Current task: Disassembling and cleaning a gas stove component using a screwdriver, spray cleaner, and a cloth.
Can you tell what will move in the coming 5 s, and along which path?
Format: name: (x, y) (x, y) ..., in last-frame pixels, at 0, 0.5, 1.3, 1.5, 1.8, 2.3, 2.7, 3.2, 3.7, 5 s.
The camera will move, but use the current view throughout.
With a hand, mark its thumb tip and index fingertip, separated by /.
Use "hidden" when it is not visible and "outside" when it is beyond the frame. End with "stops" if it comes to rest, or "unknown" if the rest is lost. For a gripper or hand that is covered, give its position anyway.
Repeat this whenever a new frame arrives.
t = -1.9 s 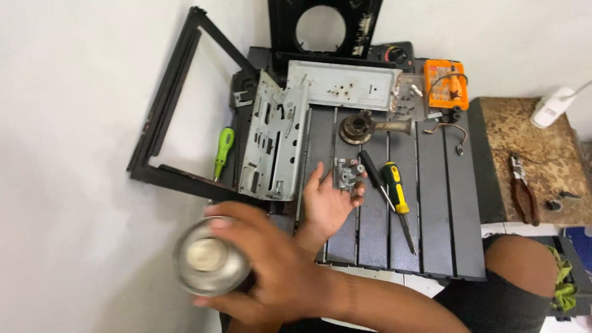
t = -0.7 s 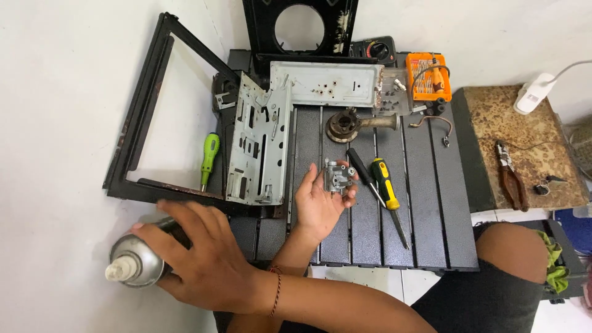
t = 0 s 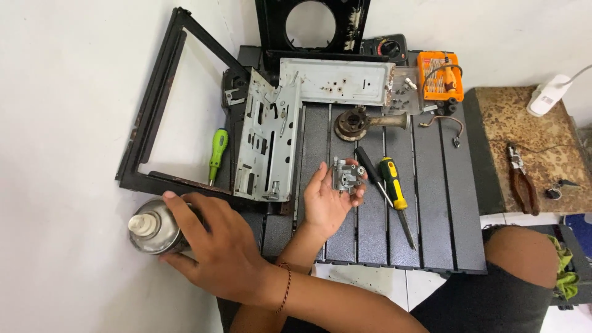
carb cleaner spray can: (168, 227) (183, 230) stops
small grey metal gas valve: (347, 176) (345, 177) (351, 178) (352, 179) (372, 178) (368, 189) (354, 178) (349, 182) stops
stained green cloth: (564, 270) (564, 270) (582, 290) (585, 293) (445, 246) (420, 236) (427, 235) (437, 231) stops
left hand: (325, 164)/(355, 166) (325, 166)/(353, 167) (321, 168)/(359, 167) (323, 171)/(359, 168) (327, 178)/(366, 170) (346, 188)/(362, 184) (321, 166)/(352, 173) (328, 174)/(363, 173) (330, 175)/(348, 172) (331, 176)/(350, 176)
right hand: (161, 253)/(168, 197) (469, 232)/(446, 209) unknown

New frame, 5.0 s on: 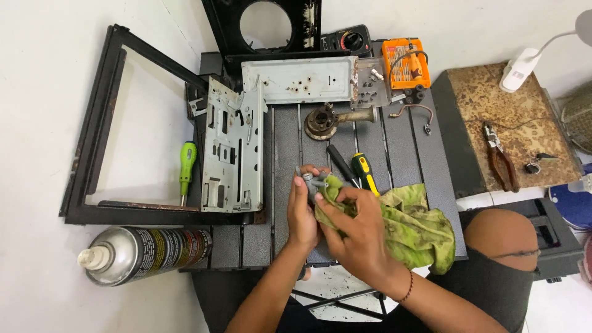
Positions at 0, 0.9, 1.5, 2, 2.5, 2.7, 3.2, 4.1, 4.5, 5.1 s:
carb cleaner spray can: (148, 253) (148, 253) (148, 253) (148, 253) (148, 253) (148, 253) (148, 253) (148, 253) (148, 253) (127, 258)
stained green cloth: (405, 225) (393, 219) (410, 227) (409, 227) (412, 227) (413, 228) (393, 224) (416, 226) (436, 209) (436, 209)
left hand: (297, 179)/(317, 177) (295, 177)/(318, 176) (299, 178)/(320, 179) (300, 180)/(320, 180) (298, 179)/(320, 177) (296, 178)/(318, 175) (282, 177)/(313, 173) (291, 178)/(307, 173) stops
right hand: (322, 212)/(320, 195) (374, 194)/(377, 170) (344, 211)/(342, 184) (333, 217)/(330, 192) (327, 209)/(323, 189) (326, 208)/(322, 189) (370, 190)/(384, 194) (399, 182)/(401, 167) (215, 319)/(209, 288) (106, 305)/(98, 244)

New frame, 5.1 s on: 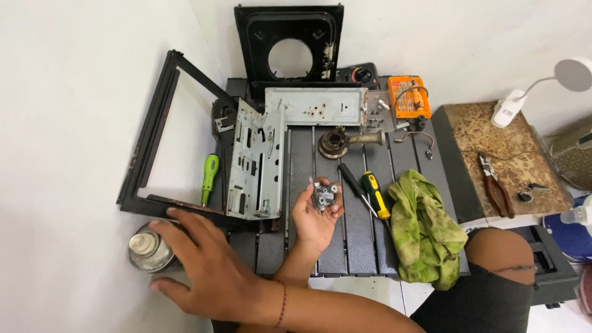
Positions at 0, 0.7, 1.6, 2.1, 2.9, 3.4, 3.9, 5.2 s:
carb cleaner spray can: (163, 248) (435, 225) (411, 218) (406, 241) (387, 251) (386, 252) (385, 252) (406, 246)
small grey metal gas valve: (325, 194) (325, 194) (325, 196) (329, 188) (335, 190) (338, 191) (338, 191) (334, 195)
left hand: (313, 186)/(325, 186) (315, 186)/(327, 185) (319, 191)/(326, 185) (334, 194)/(331, 177) (338, 190)/(340, 182) (341, 191)/(344, 184) (339, 190)/(344, 183) (330, 192)/(339, 185)
right hand: (155, 280)/(155, 223) (466, 218)/(440, 177) (421, 206)/(428, 156) (417, 202)/(391, 165) (353, 220)/(364, 175) (354, 218)/(363, 177) (354, 220)/(362, 178) (378, 219)/(400, 165)

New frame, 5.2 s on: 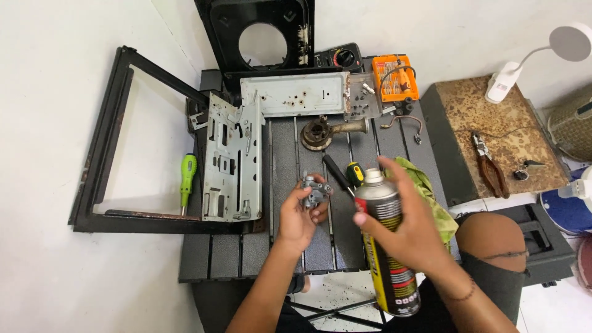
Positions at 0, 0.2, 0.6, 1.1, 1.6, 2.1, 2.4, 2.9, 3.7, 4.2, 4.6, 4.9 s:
carb cleaner spray can: (388, 245) (378, 251) (160, 286) (131, 263) (128, 260) (147, 259) stops
stained green cloth: (429, 203) (429, 203) (429, 203) (429, 203) (429, 203) (429, 203) (429, 203) (429, 203) (407, 223) (401, 223) (407, 212) (407, 212)
right hand: (356, 220)/(378, 160) (353, 247)/(373, 166) outside/(131, 247) (128, 294)/(102, 240) (129, 293)/(113, 235) (139, 305)/(109, 241) (282, 241)/(273, 231) (342, 198)/(341, 184) (378, 185)/(376, 160) (384, 173)/(376, 161) (422, 157)/(424, 142) (479, 156)/(500, 171)

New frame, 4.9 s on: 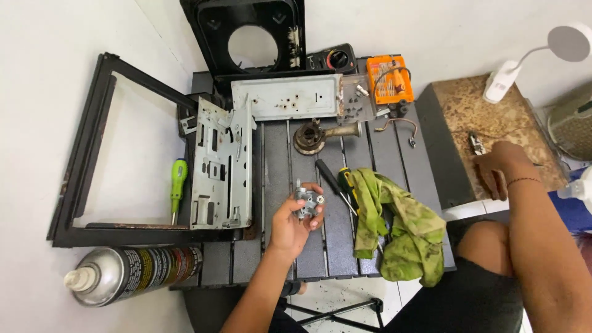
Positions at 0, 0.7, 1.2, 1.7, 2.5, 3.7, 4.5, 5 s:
small grey metal gas valve: (308, 202) (306, 196) (306, 195) (297, 201) (299, 198) (291, 210) (298, 200) (284, 217)
brown-handled pliers: (485, 165) (484, 163) (479, 161) (490, 158) (410, 183) (355, 236) (353, 222) (348, 238)
left hand: (304, 201)/(319, 194) (301, 201)/(317, 191) (305, 200)/(317, 189) (297, 206)/(309, 192) (301, 208)/(307, 190) (298, 222)/(298, 202) (308, 207)/(306, 196) (295, 228)/(290, 210)
right hand: (476, 158)/(496, 174) (486, 169)/(497, 173) (473, 174)/(489, 180) (484, 157)/(484, 158) (415, 185)/(396, 177) (366, 249)/(368, 255) (368, 241)/(355, 223) (365, 257)/(353, 263)

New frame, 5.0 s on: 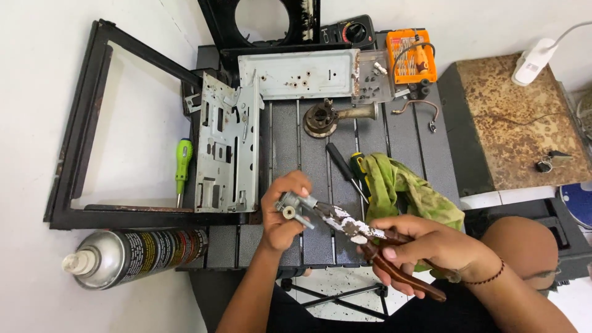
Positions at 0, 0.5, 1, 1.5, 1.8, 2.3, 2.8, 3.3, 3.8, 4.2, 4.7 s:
small grey metal gas valve: (295, 207) (298, 203) (305, 199) (311, 190) (304, 180) (298, 195) (296, 199) (303, 188) (307, 185) (300, 194) (307, 192)
brown-handled pliers: (368, 239) (371, 238) (370, 229) (372, 221) (374, 219) (366, 238) (361, 243) (366, 225) (364, 218) (369, 237) (371, 229)
left hand: (306, 219)/(302, 200) (308, 216)/(308, 195) (310, 214)/(314, 191) (323, 200)/(322, 184) (316, 188)/(321, 175) (293, 194)/(302, 189) (294, 195)/(305, 194) (311, 181)/(319, 178) (312, 178)/(317, 174) (298, 200)/(309, 188) (311, 190)/(318, 186)
right hand: (382, 256)/(368, 260) (373, 254)/(389, 276) (375, 247)/(392, 260) (387, 237)/(375, 224) (380, 236)/(370, 238) (374, 249)/(349, 253) (364, 252)/(371, 276) (362, 240)/(384, 258) (362, 229)/(370, 249) (376, 230)/(369, 269) (368, 240)/(389, 263)

